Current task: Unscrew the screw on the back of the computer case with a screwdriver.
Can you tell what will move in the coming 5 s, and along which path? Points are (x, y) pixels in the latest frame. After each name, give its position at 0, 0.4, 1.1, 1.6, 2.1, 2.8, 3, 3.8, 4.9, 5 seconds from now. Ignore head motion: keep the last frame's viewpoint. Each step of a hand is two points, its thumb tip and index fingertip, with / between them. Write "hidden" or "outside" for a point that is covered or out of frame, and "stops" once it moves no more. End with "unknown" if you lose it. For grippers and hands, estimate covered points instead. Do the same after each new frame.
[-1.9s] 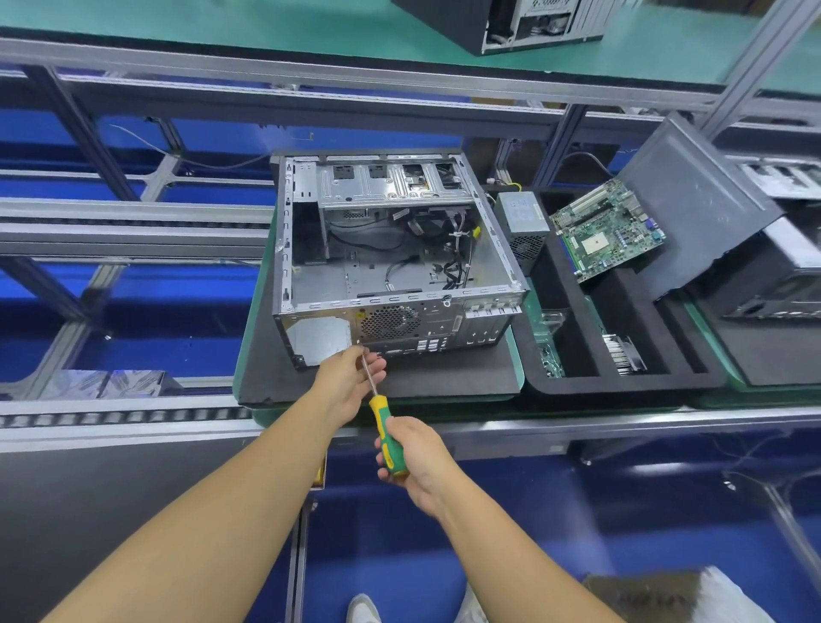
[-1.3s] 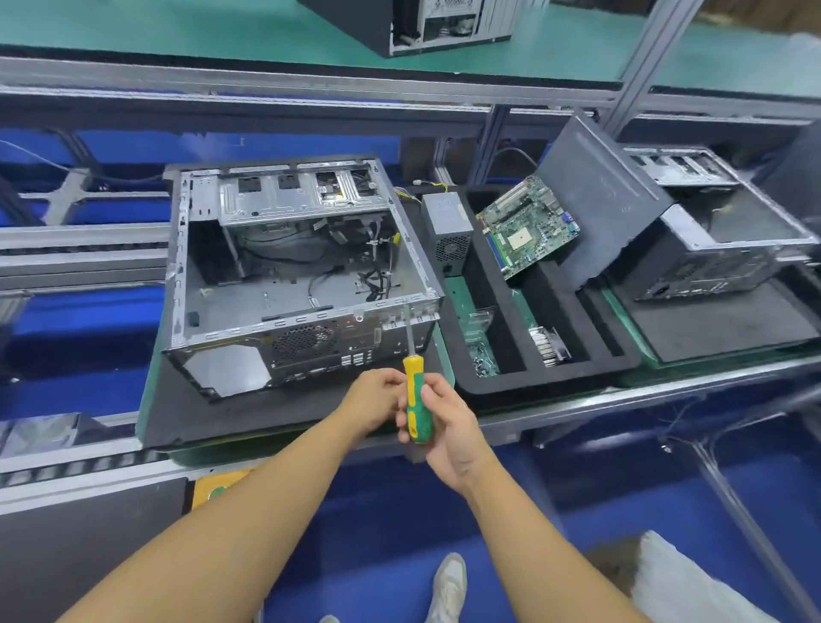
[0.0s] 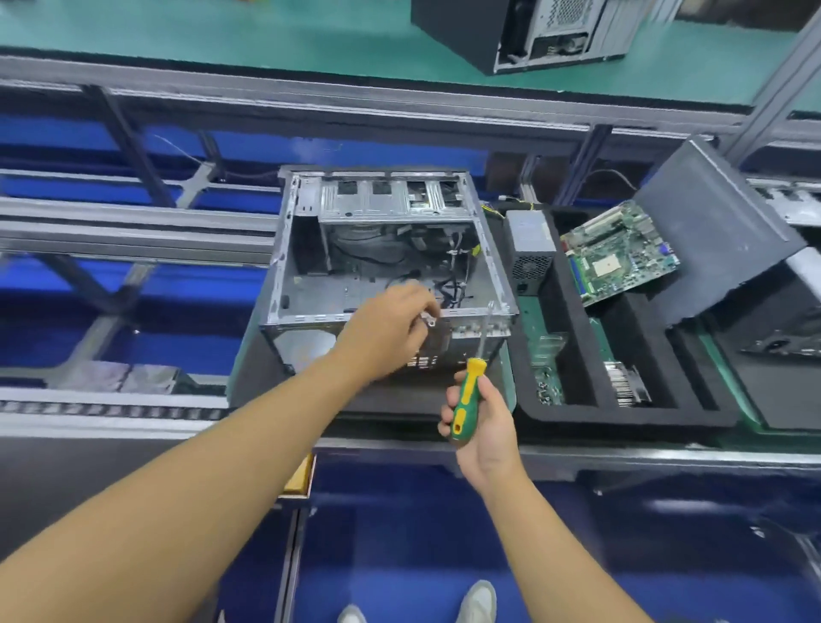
green and yellow screwdriver: (471, 389) (415, 416) (410, 408) (410, 410) (410, 409) (407, 409) (404, 409) (397, 403) (414, 422) (413, 424)
left hand: (415, 322)/(431, 313) (369, 336)/(361, 316) (369, 335)/(359, 312) (370, 333)/(362, 307) stops
right hand: (475, 378)/(454, 381) (415, 423)/(411, 436) (409, 408)/(406, 433) (407, 413)/(413, 431) (406, 411)/(411, 429) (404, 411)/(409, 429) (400, 411)/(403, 429) (395, 410)/(392, 424) (413, 411)/(397, 427) (410, 412)/(387, 429)

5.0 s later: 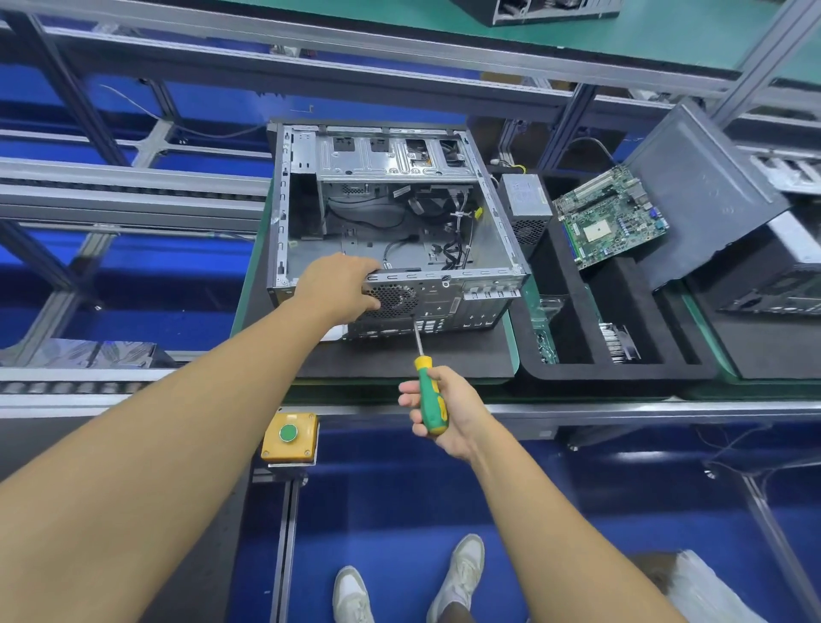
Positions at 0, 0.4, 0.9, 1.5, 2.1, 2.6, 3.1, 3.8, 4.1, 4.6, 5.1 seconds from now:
green and yellow screwdriver: (427, 385) (420, 369) (425, 370) (425, 387) (424, 375) (423, 371) (428, 384) (427, 379) (428, 385) (437, 376) (432, 377)
left hand: (381, 296)/(374, 270) (380, 297)/(373, 272) (381, 298)/(374, 271) (395, 307)/(380, 296) (392, 308)/(381, 300) (390, 306)/(381, 296) (395, 303)/(389, 285) (411, 295)/(415, 268) (396, 291)/(392, 266) stops
right hand: (424, 374)/(402, 391) (412, 374)/(420, 392) (422, 378)/(429, 392) (423, 380)/(398, 393) (415, 383)/(424, 388) (423, 382)/(420, 402) (431, 384)/(400, 397) (438, 382)/(423, 399) (433, 393)/(408, 397) (429, 392)/(444, 399) (432, 393)/(437, 410)

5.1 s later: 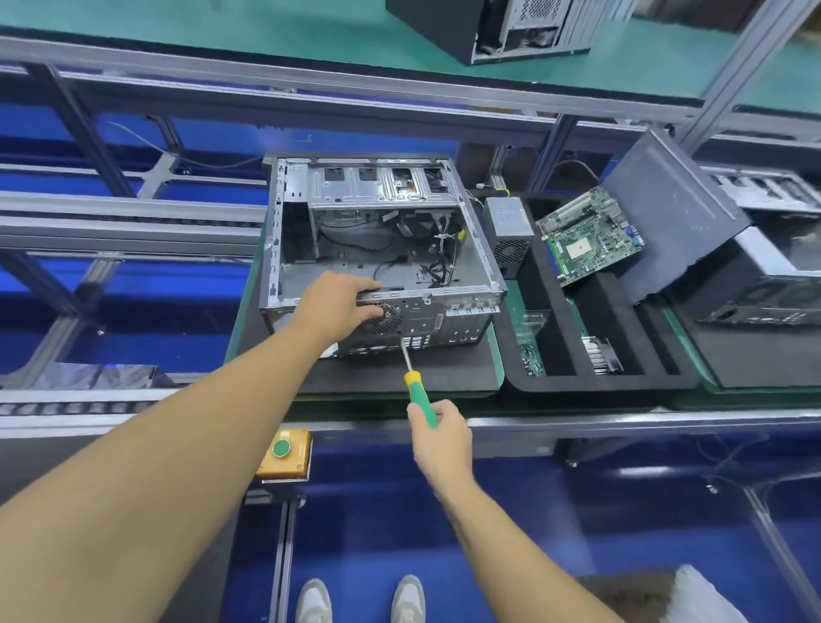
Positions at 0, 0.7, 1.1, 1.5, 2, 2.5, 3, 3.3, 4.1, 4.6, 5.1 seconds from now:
green and yellow screwdriver: (417, 390) (422, 386) (418, 396) (416, 386) (417, 386) (414, 391) (411, 397) (419, 393) (476, 389) (595, 341) (578, 317)
left hand: (382, 308)/(376, 282) (383, 308)/(377, 281) (382, 306)/(377, 280) (381, 307)/(375, 282) (399, 335)/(400, 325) (400, 340)/(399, 344) (405, 334)/(402, 342) (400, 334)/(403, 339) (427, 357)/(432, 365) (545, 343)/(546, 354) (542, 327)/(549, 334)
right hand: (416, 405)/(422, 422) (420, 404)/(435, 411) (425, 406)/(402, 411) (412, 392)/(412, 401) (404, 397)/(416, 395) (402, 405)/(416, 391) (409, 394)/(407, 387) (418, 395)/(420, 395) (474, 395)/(467, 382) (593, 337)/(582, 340) (574, 311)/(570, 298)

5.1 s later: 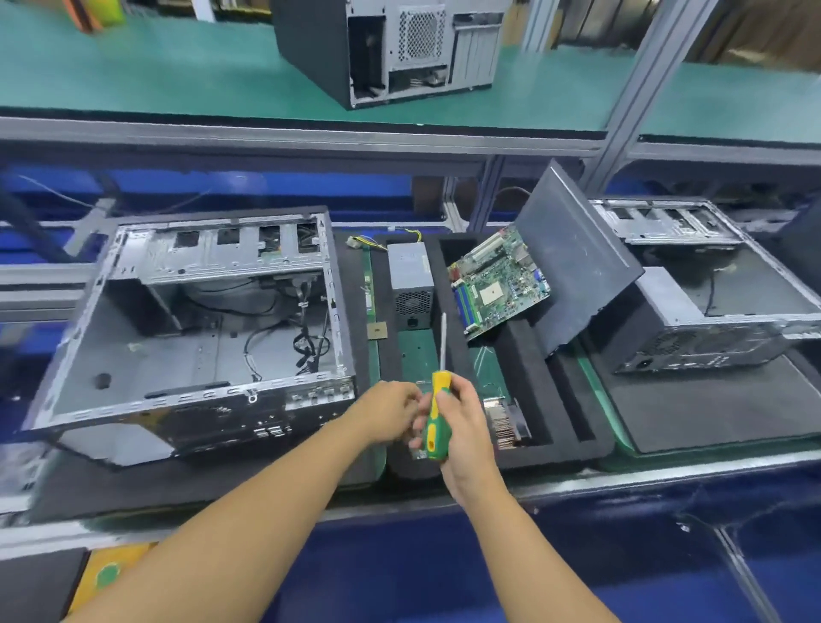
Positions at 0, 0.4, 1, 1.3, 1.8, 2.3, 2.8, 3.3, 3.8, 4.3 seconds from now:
green and yellow screwdriver: (440, 401) (287, 407) (157, 507) (159, 515) (148, 522) (147, 517) (133, 522) (119, 527) (145, 521) (152, 502)
left hand: (411, 408)/(413, 420) (237, 393)/(263, 385) (157, 416)/(161, 387) (158, 411)/(165, 382) (158, 414)/(165, 388) (162, 411)/(166, 380) (161, 409)/(167, 382) (159, 410)/(162, 390) stops
right hand: (435, 394)/(432, 378) (279, 396)/(263, 391) (151, 499)/(139, 504) (157, 512)/(143, 516) (142, 513)/(129, 520) (143, 510)/(131, 515) (121, 507)/(99, 521) (121, 518)/(88, 546) (151, 522)/(125, 553) (130, 514)/(157, 520)

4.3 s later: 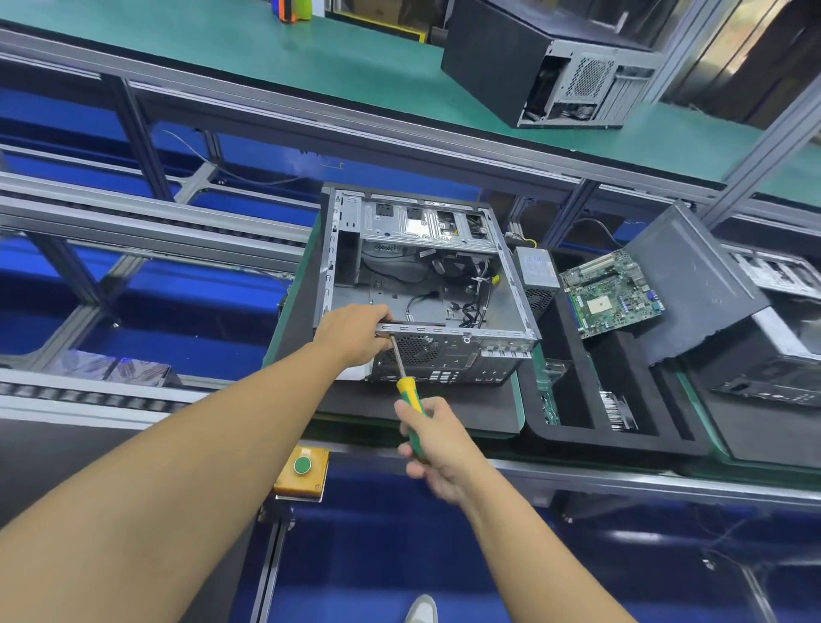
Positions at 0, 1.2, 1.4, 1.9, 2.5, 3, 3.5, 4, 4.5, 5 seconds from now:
right hand: (399, 401)/(409, 411) (398, 411)/(419, 414) (394, 408)/(404, 410) (407, 408)/(393, 417) (401, 404)/(363, 418) (385, 416)/(410, 418) (411, 397)/(385, 409) (395, 392)/(399, 409) (402, 414)/(419, 421) (416, 410)/(387, 415)

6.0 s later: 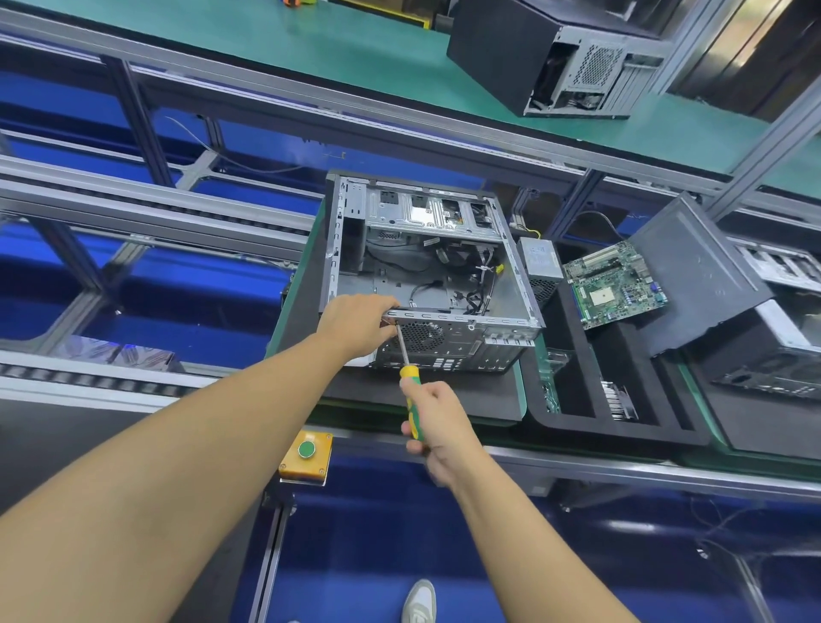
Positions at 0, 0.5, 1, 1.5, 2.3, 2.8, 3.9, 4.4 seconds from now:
green and yellow screwdriver: (412, 385) (415, 392) (406, 391) (410, 397) (411, 412) (419, 410) (474, 393) (622, 365)
left hand: (398, 321)/(398, 305) (397, 321)/(403, 298) (394, 325)/(405, 307) (391, 324)/(398, 319) (389, 321)/(389, 321) (395, 328)/(389, 317) (453, 299)/(435, 298) (585, 359)/(592, 358)
right hand: (403, 380)/(408, 396) (401, 393)/(409, 394) (397, 392)/(395, 391) (407, 389)/(390, 387) (403, 400)/(397, 395) (411, 401)/(405, 393) (467, 381)/(462, 373) (623, 355)/(614, 348)

